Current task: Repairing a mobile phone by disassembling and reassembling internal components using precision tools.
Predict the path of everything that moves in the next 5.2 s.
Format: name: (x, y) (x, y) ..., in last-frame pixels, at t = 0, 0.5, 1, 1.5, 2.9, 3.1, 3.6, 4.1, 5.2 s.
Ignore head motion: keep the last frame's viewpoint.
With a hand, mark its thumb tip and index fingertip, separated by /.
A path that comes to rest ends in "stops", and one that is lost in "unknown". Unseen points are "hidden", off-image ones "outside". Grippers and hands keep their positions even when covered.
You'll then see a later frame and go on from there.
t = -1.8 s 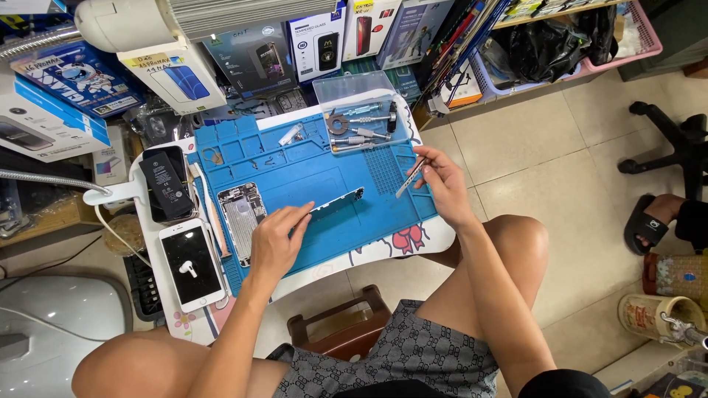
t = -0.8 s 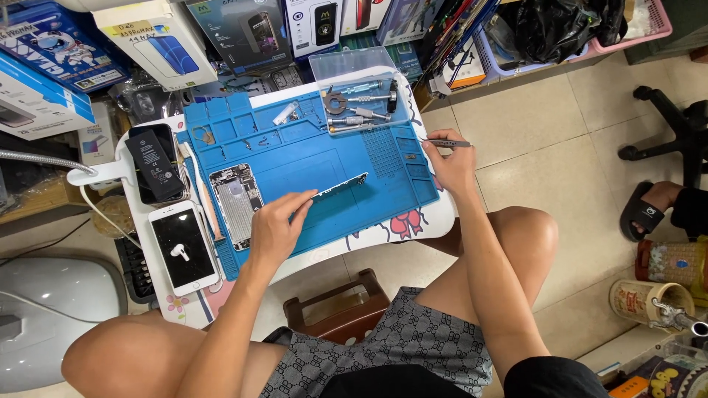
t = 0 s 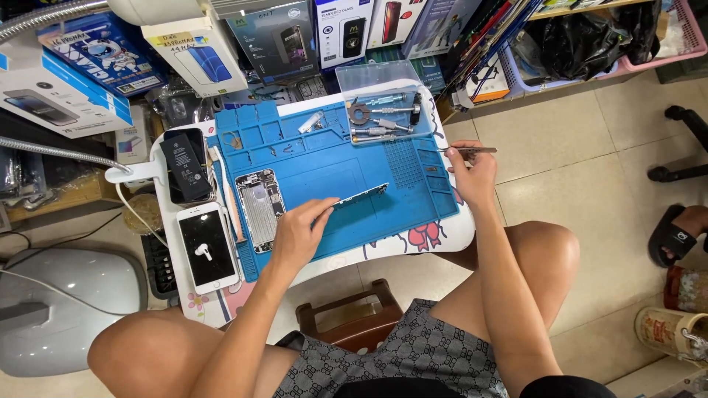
phone screen assembly: (355, 197) (356, 199) (356, 198) (355, 199) (356, 197) (356, 198) (355, 201) (337, 206) (337, 208)
metal tweezers: (470, 149) (463, 157) (460, 158) (463, 159) (460, 161) (460, 161) (401, 169) (371, 183) (371, 185)
right hand: (450, 153)/(449, 147) (449, 156)/(448, 152) (445, 158)/(444, 154) (448, 161)/(448, 157) (448, 162)/(447, 159) (448, 162)/(447, 160) (383, 175)/(381, 173) (350, 192)/(349, 190) (350, 197)/(349, 195)

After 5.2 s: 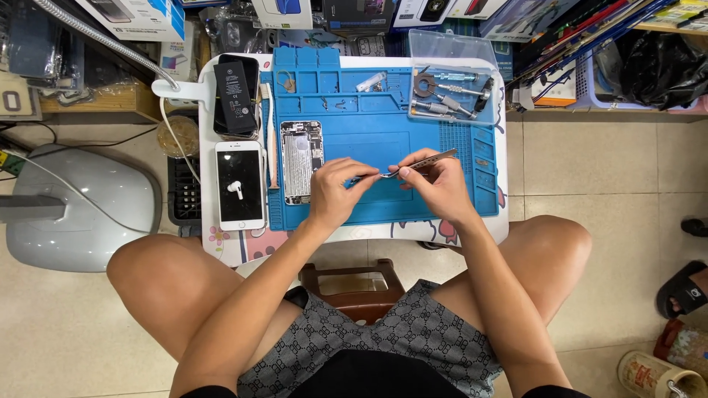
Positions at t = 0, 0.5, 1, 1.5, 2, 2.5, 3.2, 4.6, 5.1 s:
metal tweezers: (424, 163) (419, 170) (421, 169) (421, 164) (422, 165) (421, 164) (422, 163) (404, 180) (402, 180)
right hand: (399, 169)/(397, 166) (398, 172)/(394, 170) (396, 172)/(393, 171) (397, 171)/(393, 172) (397, 170)/(391, 171) (397, 169)/(392, 171) (398, 168)/(392, 169) (382, 182)/(375, 181) (382, 181)/(375, 180)

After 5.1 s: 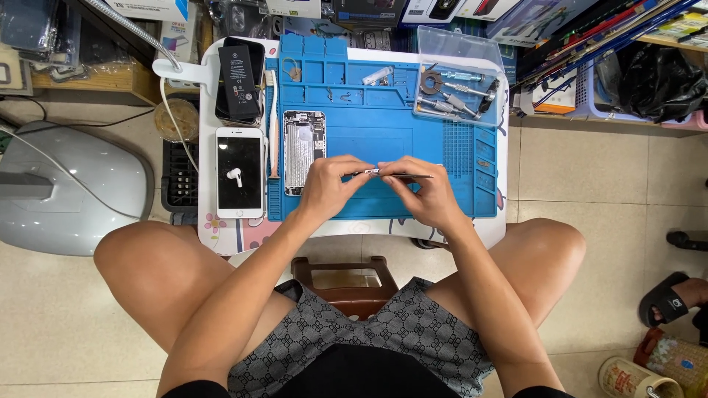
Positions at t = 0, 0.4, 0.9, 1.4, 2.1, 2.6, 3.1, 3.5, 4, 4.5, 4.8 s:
phone screen assembly: (377, 171) (378, 171) (377, 172) (378, 170) (378, 172) (378, 171) (378, 171) (395, 170) stops
metal tweezers: (406, 176) (408, 176) (407, 177) (410, 175) (409, 176) (408, 176) (411, 175) (465, 162) (440, 158) stops
right hand: (385, 175)/(379, 174) (386, 175)/(379, 174) (387, 176)/(381, 175) (387, 177)/(380, 176) (387, 178)/(380, 176) (387, 177)/(380, 175) (390, 174)/(383, 171) (456, 153)/(446, 145) (448, 164)/(433, 158) (460, 103)/(464, 99) (463, 105)/(470, 99)

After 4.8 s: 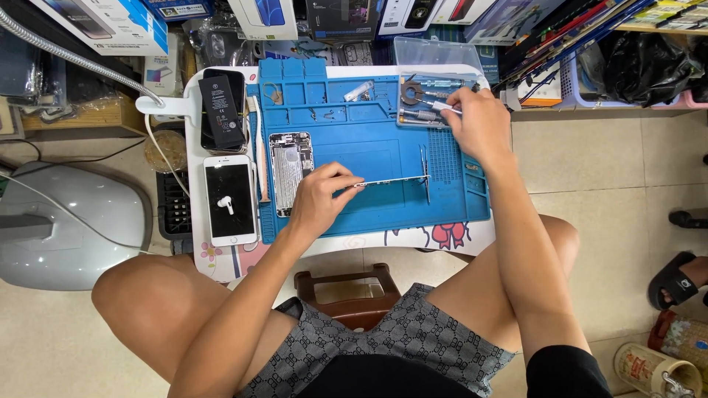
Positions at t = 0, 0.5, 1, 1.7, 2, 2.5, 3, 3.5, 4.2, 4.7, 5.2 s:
phone screen assembly: (386, 181) (381, 181) (368, 182) (358, 182) stops
silver precision screwdriver: (445, 107) (409, 144) (389, 161) (371, 169) (368, 172) (360, 174) (355, 178) hidden hidden hidden hidden
right hand: (446, 113)/(452, 106) (404, 147)/(403, 139) (383, 164)/(381, 158) (366, 176)/(364, 171) (365, 177)/(363, 172) (359, 180)/(356, 174) (348, 176)/(352, 165) (350, 162)/(348, 162) (346, 164)/(344, 158) (347, 167)/(343, 158) (354, 173)/(352, 165)

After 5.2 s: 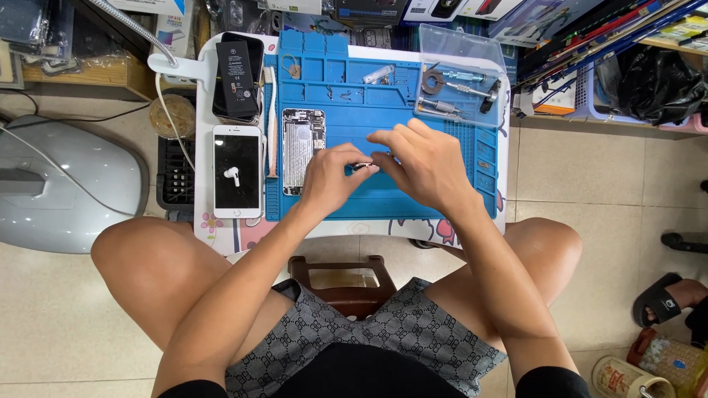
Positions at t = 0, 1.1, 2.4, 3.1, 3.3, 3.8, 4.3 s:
phone screen assembly: (370, 165) (380, 167) (379, 166) (385, 171) (389, 174) (393, 163) (393, 177)
silver precision screwdriver: hidden (418, 173) (416, 173) (415, 175) (420, 179) (433, 174) (434, 188)
left hand: (368, 167)/(374, 163) (355, 170)/(360, 166) (357, 173)/(356, 169) (357, 175)/(361, 169) (356, 180)/(358, 156) (368, 183)/(361, 149) (382, 176)/(390, 173)
right hand: (373, 153)/(372, 144) (411, 168)/(404, 166) (412, 171)/(404, 169) (415, 177)/(407, 174) (415, 181)/(409, 177) (421, 166)/(415, 167) (417, 173)/(412, 172)

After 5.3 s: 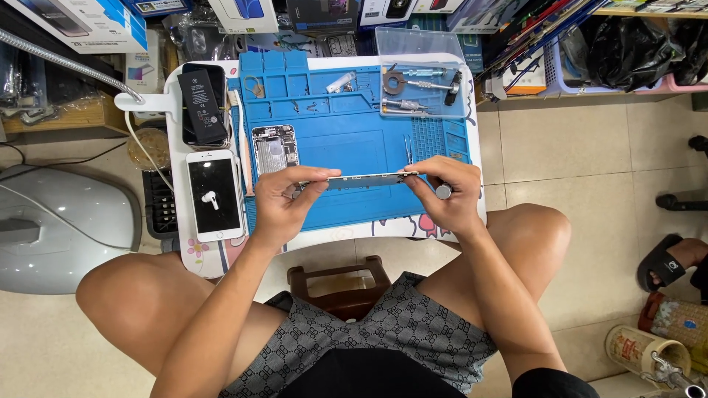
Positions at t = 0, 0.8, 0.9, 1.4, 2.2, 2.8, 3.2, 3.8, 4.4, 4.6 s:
phone screen assembly: (363, 179) (353, 178) (350, 175) (368, 167) (361, 173) (347, 172) (359, 171) (363, 170) stops
silver precision screwdriver: (440, 189) (424, 178) (415, 181) (425, 168) (410, 169) (400, 170) (450, 135) (437, 101) (420, 99) (426, 102)
left hand: (330, 181)/(331, 176) (327, 162)/(326, 151) (321, 161)/(320, 151) (346, 177)/(331, 145) (345, 178)/(351, 174) (329, 180)/(330, 172) (349, 181)/(349, 172) (354, 174)/(359, 170) (353, 177)/(363, 173) (356, 178)/(365, 174)
right hand: (405, 173)/(404, 171) (403, 171)/(401, 149) (387, 191)/(387, 164) (397, 166)/(394, 159) (386, 176)/(384, 162) (380, 170)/(375, 168) (434, 128)/(420, 138) (434, 97)/(437, 93) (426, 107)/(424, 101) (411, 141)/(413, 131)

